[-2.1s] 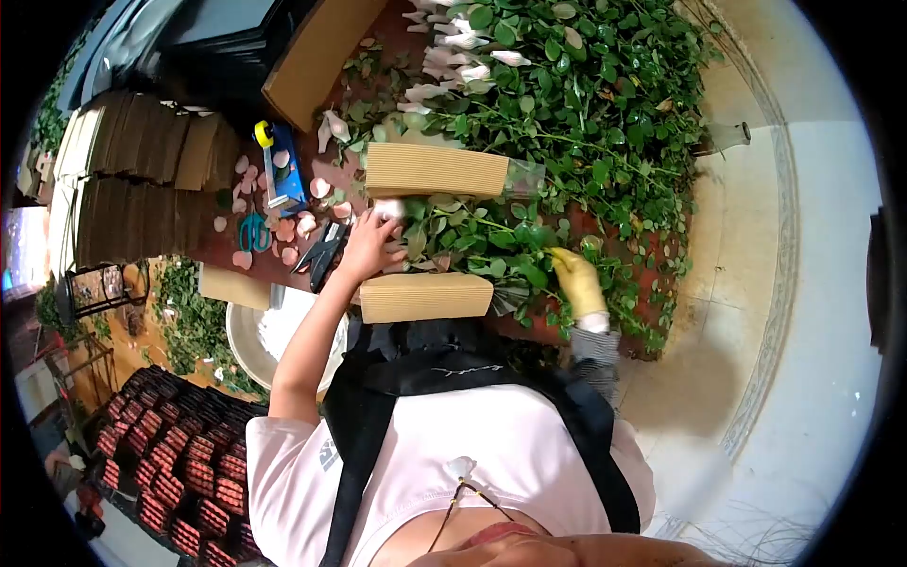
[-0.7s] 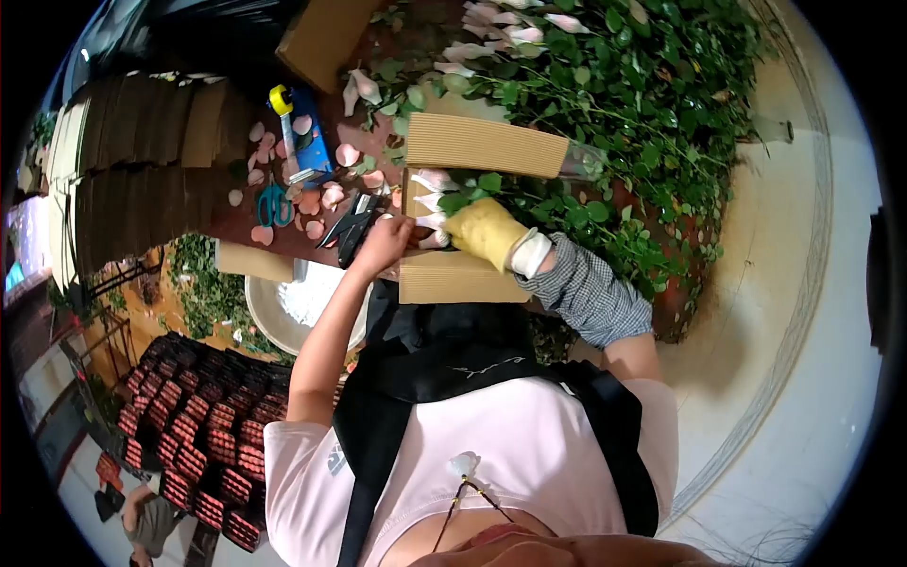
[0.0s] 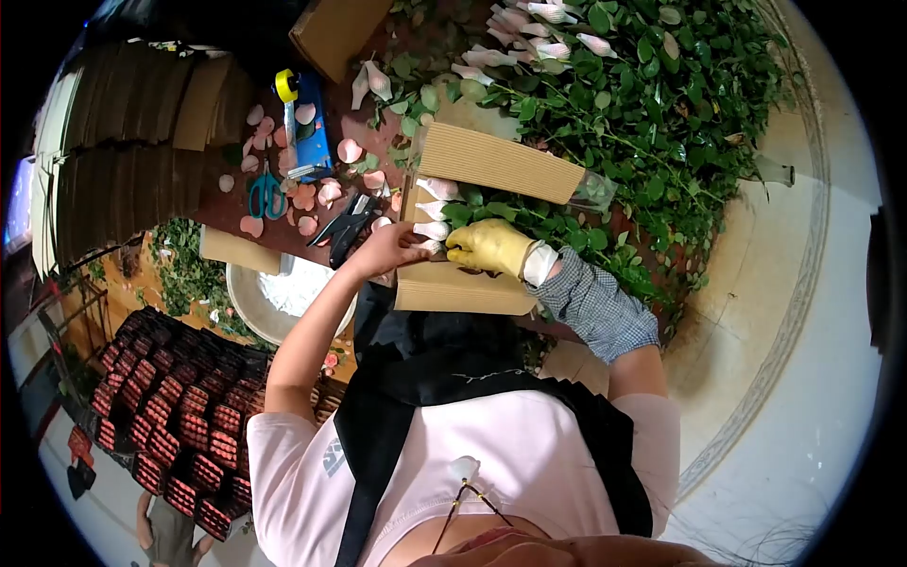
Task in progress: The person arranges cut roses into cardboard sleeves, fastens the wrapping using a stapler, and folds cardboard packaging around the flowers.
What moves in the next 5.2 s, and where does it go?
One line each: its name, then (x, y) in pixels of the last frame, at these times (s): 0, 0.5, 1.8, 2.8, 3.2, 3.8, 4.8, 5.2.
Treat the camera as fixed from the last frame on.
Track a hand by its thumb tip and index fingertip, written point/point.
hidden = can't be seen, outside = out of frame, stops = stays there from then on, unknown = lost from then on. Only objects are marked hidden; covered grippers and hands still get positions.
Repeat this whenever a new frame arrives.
white foam bud net: (428, 247) (392, 217) hidden hidden hidden hidden hidden hidden
white foam bud net: (432, 210) (432, 210) (382, 191) hidden hidden hidden hidden hidden
left hand: (426, 254)/(426, 229) (362, 223)/(365, 231) (374, 200)/(375, 202) (377, 195)/(375, 198) (424, 206)/(416, 204) (356, 244)/(353, 238) (410, 224)/(410, 225) (402, 227)/(407, 223)
right hand: (448, 257)/(453, 249) (465, 251)/(468, 246) (467, 218)/(471, 216) (467, 200)/(471, 190) (474, 200)/(480, 192) (448, 222)/(455, 208) (452, 242)/(448, 204) (436, 252)/(445, 200)

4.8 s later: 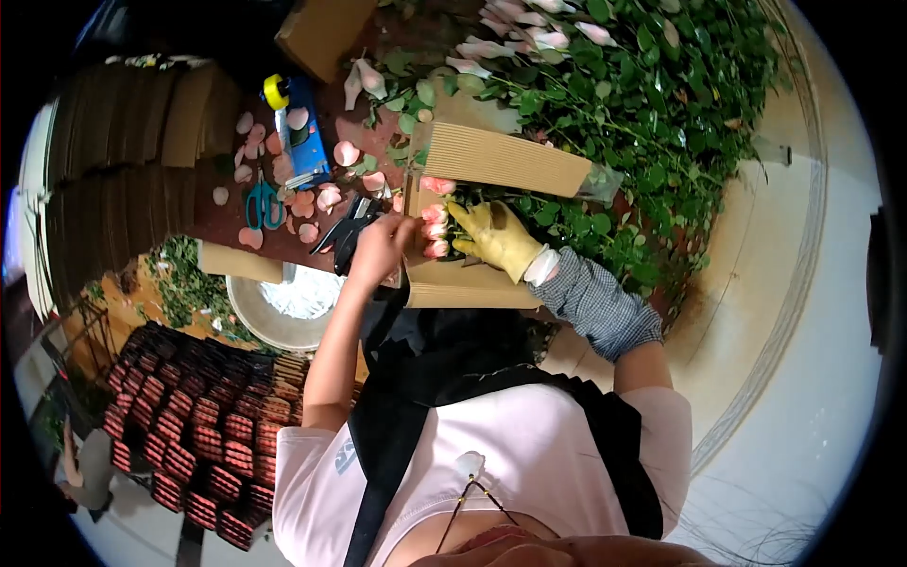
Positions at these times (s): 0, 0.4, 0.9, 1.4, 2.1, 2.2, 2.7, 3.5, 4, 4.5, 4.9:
large brown cardboard sheet: (326, 31) (326, 31) (326, 31) (326, 31) (326, 31) (326, 31) (326, 31) (326, 31) outside (520, 102) (498, 116)
left hand: (414, 226)/(414, 226) (406, 229)/(411, 223) (434, 246)/(434, 232) (429, 232)/(427, 221) (435, 209)/(420, 184) (435, 210)/(420, 185) (390, 204)/(396, 207) (443, 225)/(438, 219) (442, 226)/(437, 216) (436, 213)/(435, 215) (427, 214)/(413, 218)
right hand: (458, 241)/(452, 203) (442, 251)/(448, 197) (446, 251)/(445, 200) (455, 219)/(457, 193) (455, 210)/(458, 195) (455, 209)/(453, 190) (462, 208)/(444, 184) (366, 91)/(387, 30) outside (464, 249)/(459, 232) (473, 253)/(461, 208)

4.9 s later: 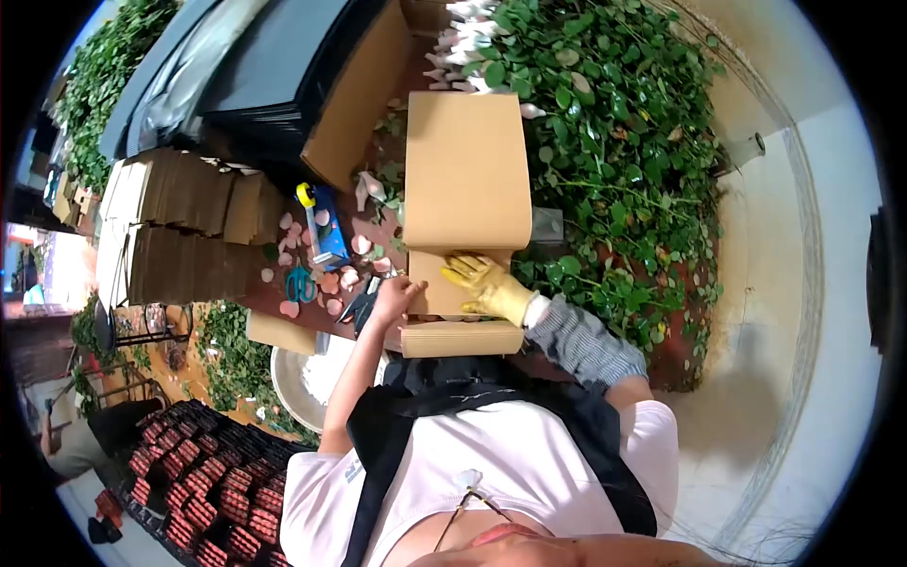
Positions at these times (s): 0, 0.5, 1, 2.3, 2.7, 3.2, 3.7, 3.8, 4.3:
large brown cardboard sheet: (465, 198) (464, 212) (471, 219) (460, 228) (464, 216) stops
small brown cardboard piece: (247, 208) (247, 208) (247, 208) (364, 302) (433, 284) (429, 279) (424, 275) (432, 272) (430, 270)
left hand: (422, 283)/(414, 290) (414, 298)/(404, 298) (454, 247)/(445, 242) (342, 295)/(346, 298) (428, 289)/(420, 296) (437, 291)/(438, 287) (443, 300)/(436, 287) stops
right hand: (458, 308)/(441, 270) (455, 297)/(438, 266) (454, 293)/(439, 265) (456, 296)/(440, 266) (465, 291)/(465, 281) (450, 288)/(438, 273) (444, 256)/(433, 234) (445, 245)/(427, 223) (620, 188)/(616, 185)

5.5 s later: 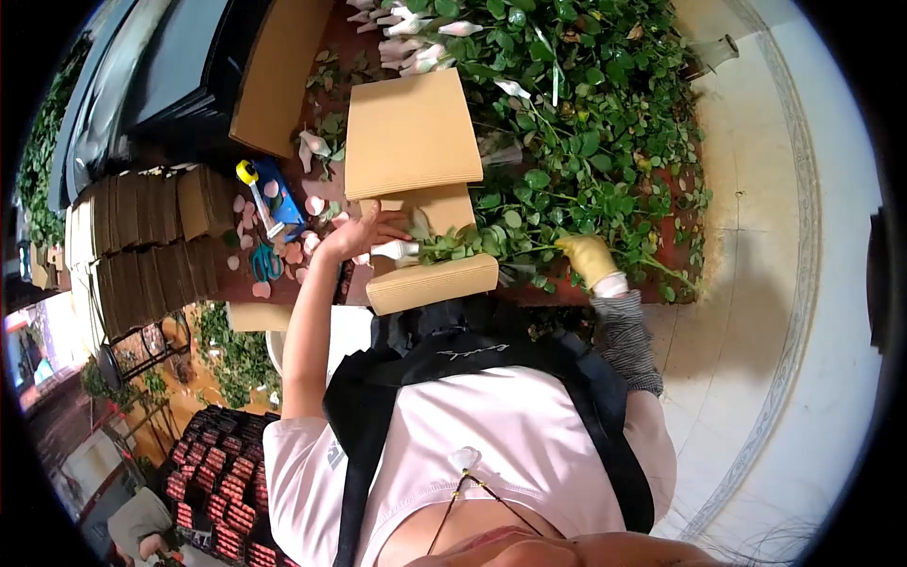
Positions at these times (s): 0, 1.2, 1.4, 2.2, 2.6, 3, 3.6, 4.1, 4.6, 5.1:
pink rose with leafy stem: hidden hidden hidden hidden (516, 131) (503, 109) (541, 163) (492, 220) stops
pink rose with leafy stem: hidden hidden hidden hidden hidden hidden hidden (543, 93) (544, 95) (618, 85)
left hand: (381, 206)/(405, 219) (408, 258)/(404, 244) (409, 261)/(406, 244) (406, 264)/(406, 234) (403, 252)/(404, 235) stops
right hand: (570, 245)/(560, 239) (498, 235)/(485, 223) (499, 230)/(487, 221) (506, 226)/(505, 203) (522, 158)/(524, 144) (530, 115)/(529, 119) (607, 181)/(601, 164) (526, 224)/(522, 219) (532, 118)/(533, 98) (663, 121)/(666, 110)

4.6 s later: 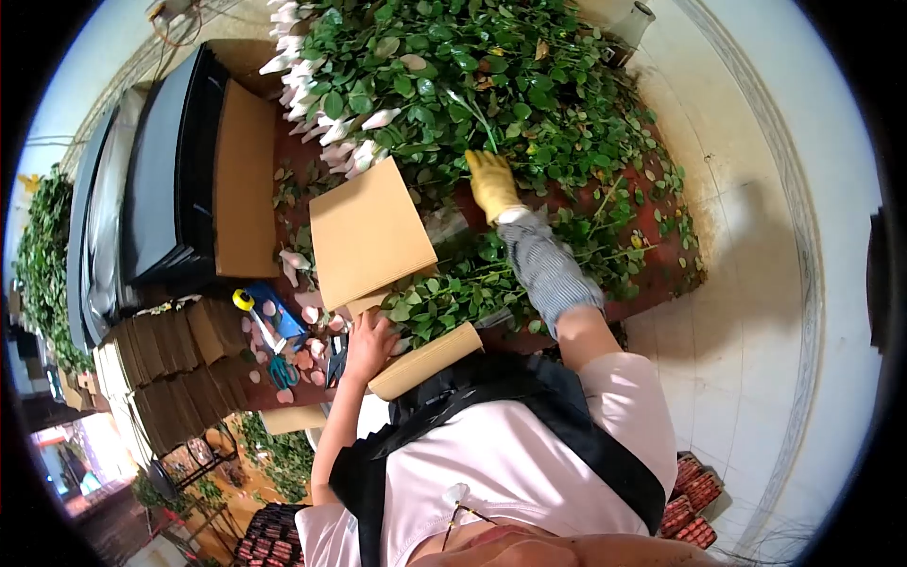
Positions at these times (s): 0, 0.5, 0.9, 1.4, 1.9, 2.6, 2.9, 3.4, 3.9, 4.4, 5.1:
pink rose with leafy stem: (479, 150) (533, 117) (444, 249) (454, 272) (462, 266) (461, 276) stops
bunch of leafy roses: hidden hidden hidden hidden (410, 54) (410, 54) (404, 65) (412, 87) (427, 126) (447, 162) (425, 133)
white foam bud net: hidden (428, 101) (342, 274) (362, 301) hidden hidden hidden hidden hidden hidden hidden
right hand: (475, 177)/(469, 158) (588, 133)/(586, 121) (510, 247)/(494, 235) (491, 265)/(491, 264) (486, 272)/(485, 256) (426, 45)/(428, 17) (417, 72)/(417, 56) (444, 85)/(437, 63) (451, 135)/(439, 110) (458, 170)/(451, 153) (529, 121)/(521, 109)

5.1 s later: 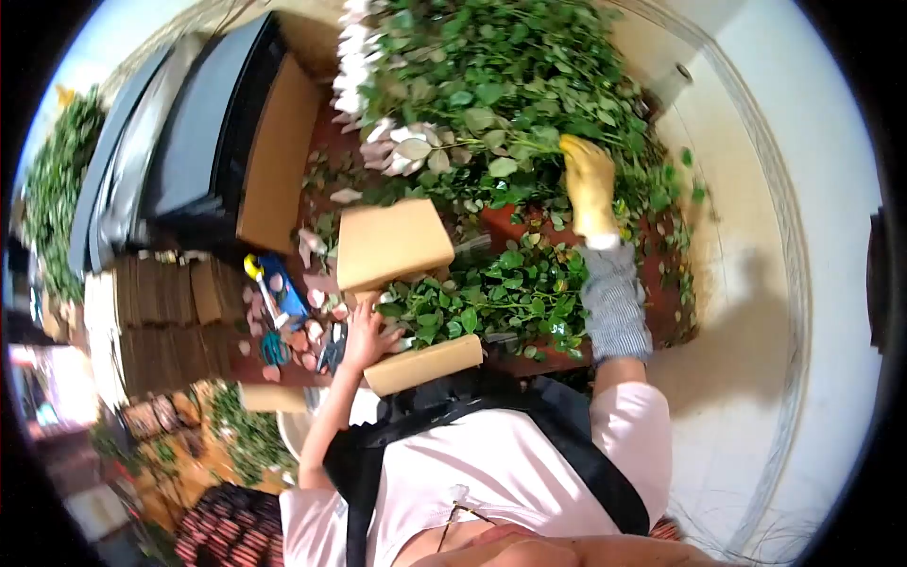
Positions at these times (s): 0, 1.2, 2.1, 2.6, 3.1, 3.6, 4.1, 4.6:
pink rose with leafy stem: (510, 146) (470, 281) (457, 280) (457, 280) (457, 280) (457, 280) (462, 279) (465, 276)
left hand: (396, 332)/(381, 322) (382, 333)/(372, 309) (360, 340)/(361, 344) (361, 332)/(361, 334) (377, 319)/(371, 322) (367, 311)/(359, 309) (362, 318)/(362, 316) (376, 305)/(376, 303)
right hand: (567, 156)/(561, 143) (511, 285)/(508, 273) (420, 336)/(421, 332) (423, 323)/(422, 321) (411, 314)/(417, 307) (411, 302)/(421, 300) (415, 297)/(423, 292) (410, 293)/(421, 291)

